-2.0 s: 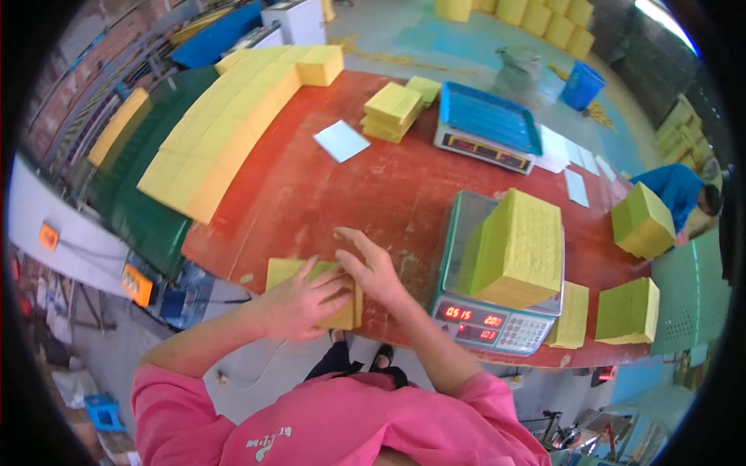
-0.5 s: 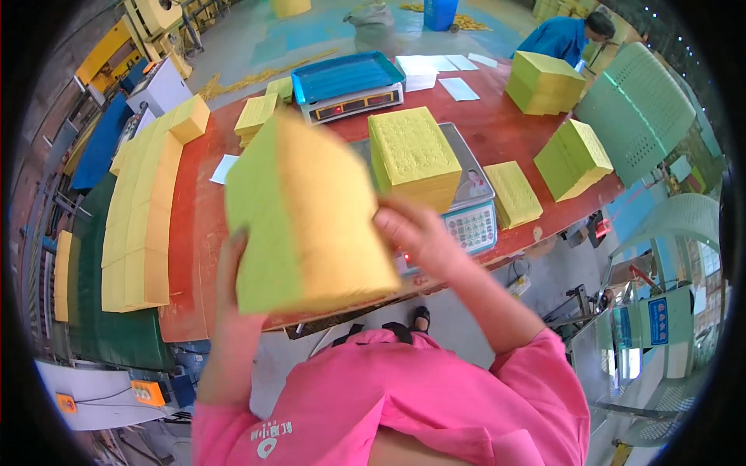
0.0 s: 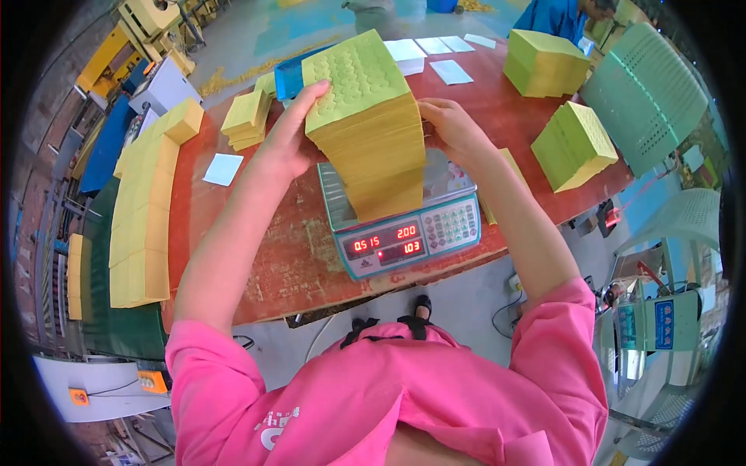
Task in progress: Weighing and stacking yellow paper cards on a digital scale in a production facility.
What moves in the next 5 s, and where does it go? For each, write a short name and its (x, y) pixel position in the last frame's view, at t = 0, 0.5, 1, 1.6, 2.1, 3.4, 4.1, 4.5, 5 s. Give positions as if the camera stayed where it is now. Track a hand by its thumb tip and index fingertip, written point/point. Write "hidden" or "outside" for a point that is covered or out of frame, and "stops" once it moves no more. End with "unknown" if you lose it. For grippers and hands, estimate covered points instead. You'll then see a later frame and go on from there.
tall neat stack of yellow paper cards: (365, 111) (363, 118) (371, 120) (377, 122) (374, 133) stops
small bundle of yellow paper cards: hidden hidden hidden hidden hidden (374, 78) (365, 62) (448, 170) (603, 138)
left hand: (324, 79)/(343, 87) (321, 79)/(337, 88) (328, 77)/(336, 94) (321, 124)/(349, 118) (252, 247)/(281, 232) (380, 116)/(374, 69) (359, 100)/(362, 80) (444, 259)/(457, 227) (446, 204)/(438, 168)
right hand: (411, 103)/(399, 111) (407, 109)/(395, 115) (409, 112)/(397, 115) (413, 108)/(396, 108) (499, 171)/(480, 165) (479, 248)/(471, 241) (475, 224)/(460, 220) (482, 183)/(463, 164) (620, 138)/(614, 127)

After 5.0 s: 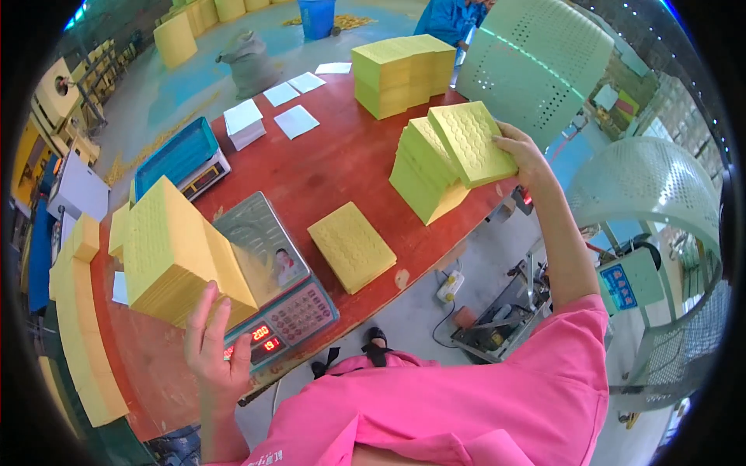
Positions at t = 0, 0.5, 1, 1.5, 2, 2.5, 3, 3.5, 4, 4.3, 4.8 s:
small bundle of yellow paper cards: (472, 142) (457, 142) hidden hidden hidden hidden hidden hidden hidden hidden hidden
small bundle of yellow paper cards: hidden hidden hidden hidden (151, 237) (138, 242) (338, 220) (466, 137) (464, 136) hidden hidden
left hand: (246, 333)/(225, 302) (264, 325)/(248, 298) (176, 364)/(158, 346) (151, 332)/(131, 314) (159, 283)/(144, 255) (145, 283)/(137, 265) (300, 365)/(273, 320) (249, 336)/(215, 310) (252, 330)/(219, 303) (196, 339)/(179, 310) (141, 292)/(134, 269)
right hand: (493, 136)/(486, 122) (472, 137)/(465, 125) (474, 118)/(469, 94) (372, 197)/(355, 183) (362, 238)/(347, 230) (330, 251)/(318, 244) (379, 197)/(371, 170) (478, 128)/(467, 117) (473, 129)/(467, 115) (444, 140)/(434, 107) (191, 249)/(186, 219)

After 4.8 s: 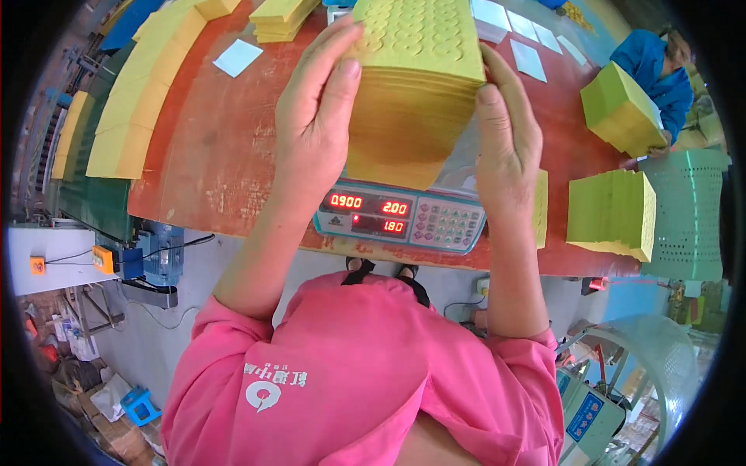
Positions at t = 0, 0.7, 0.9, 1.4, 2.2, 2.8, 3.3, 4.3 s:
tall neat stack of yellow paper cards: (410, 87) (425, 92) (418, 87) (411, 85) (411, 85) (397, 110) (407, 124) (548, 78)
left hand: (353, 65)/(360, 34) (357, 68)/(367, 37) (350, 74)/(356, 38) (287, 54)/(303, 18) (317, 9)/(344, 7) (353, 49)/(373, 62) (373, 72)/(396, 89) (550, 50)/(545, 57)
right hand: (484, 90)/(487, 56) (502, 99)/(497, 61) (499, 107)/(494, 70) (533, 124)/(529, 83) (502, 84)/(493, 64) (451, 118)/(461, 102) (434, 198)/(433, 183) (555, 119)/(548, 114)

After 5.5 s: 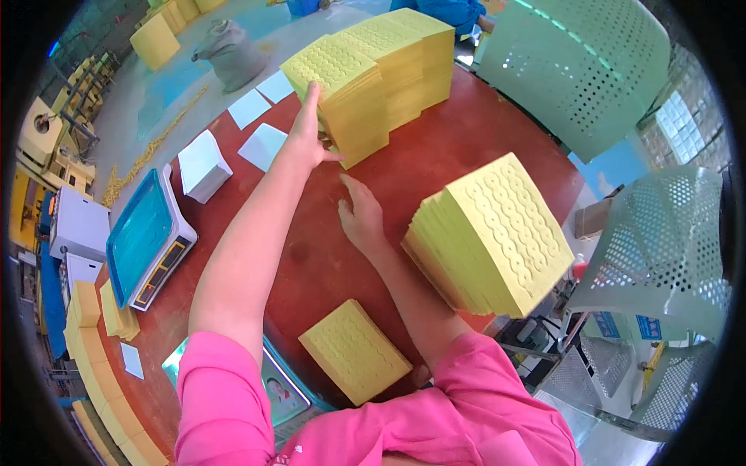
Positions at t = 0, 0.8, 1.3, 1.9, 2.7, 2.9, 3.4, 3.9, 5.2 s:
uneven stack of yellow paper cards: (487, 239) (487, 239) (492, 279) (498, 327) (172, 389) (184, 388) (179, 408) stops
left hand: (315, 83)/(324, 107) (463, 219)/(415, 200) (487, 285)/(477, 271) (492, 353)/(491, 327) (131, 428)/(146, 396) (136, 419)/(147, 380) (159, 450)/(150, 421) (188, 454)/(181, 430) (195, 446)/(194, 438)
right hand: (343, 203)/(346, 176) (532, 261)/(521, 246) (508, 303)/(487, 296) (507, 331)/(493, 324) (233, 361)/(243, 363) (240, 370)/(248, 364) (274, 405)/(266, 398) (283, 413)/(272, 410) (272, 461)/(267, 462)

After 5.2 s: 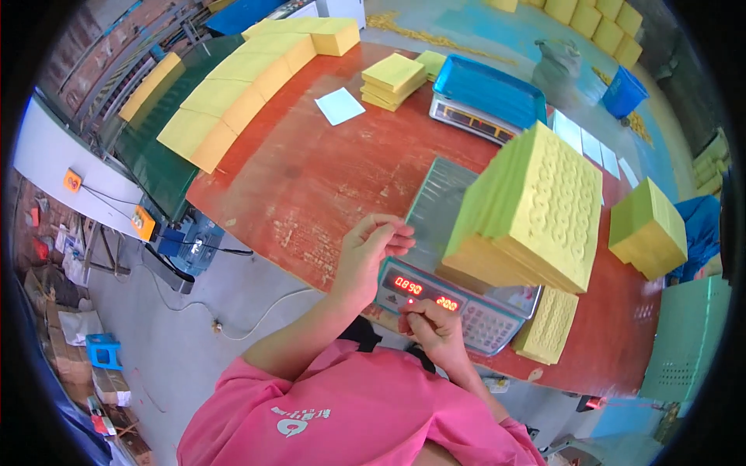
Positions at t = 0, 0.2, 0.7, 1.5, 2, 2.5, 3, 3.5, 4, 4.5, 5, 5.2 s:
thin bundle of yellow paper cards: hidden hidden hidden hidden hidden hidden hidden (393, 69) (397, 70) (380, 149) (414, 212) (568, 179)
left hand: (390, 226)/(399, 222) (362, 194)/(371, 194) (372, 146)/(377, 155) (522, 346)/(536, 337) (531, 342)/(533, 337) (520, 361)/(527, 350) (386, 219)/(387, 214) (379, 87)/(379, 83) (388, 86)/(388, 85) (349, 170)/(356, 162) (349, 193)/(360, 193) (509, 127)/(501, 144)
right hand: (410, 317)/(401, 312) (369, 290)/(362, 284) (338, 254)/(337, 246) (470, 388)/(466, 378) (490, 396)/(484, 389) (509, 372)/(501, 368) (372, 318)/(363, 311) (319, 249)/(315, 246) (321, 239)/(318, 237) (391, 185)/(383, 178) (426, 273)/(442, 219) (592, 240)/(613, 192)

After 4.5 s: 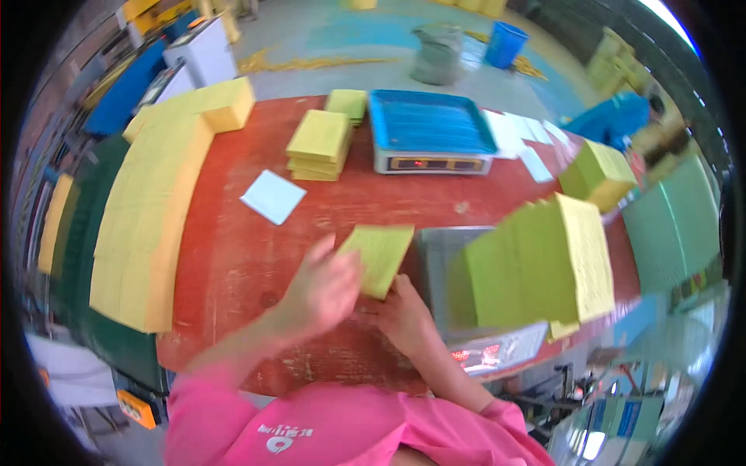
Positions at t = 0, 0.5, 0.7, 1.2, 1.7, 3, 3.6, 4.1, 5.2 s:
uneven stack of yellow paper cards: (536, 266) (536, 266) (536, 266) (536, 266) (536, 266) (536, 266) (536, 230) (550, 249) (508, 276)
thin bundle of yellow paper cards: (377, 256) (514, 354) (609, 264) (579, 246) (573, 250) hidden hidden hidden hidden
left hand: (350, 290)/(356, 280) (424, 356)/(425, 344) (581, 256)/(566, 262) (565, 225)/(556, 238) (561, 229)/(548, 243) (449, 235)/(442, 218) (496, 255)/(492, 240) (582, 236)/(537, 204) (514, 250)/(494, 241)
right hand: (396, 280)/(376, 271) (524, 378)/(521, 336) (619, 287)/(627, 243) (596, 257)/(597, 222) (588, 257)/(591, 232) (598, 266)/(589, 248) (562, 238)/(540, 228) (544, 236)/(526, 222) (514, 330)/(497, 327)

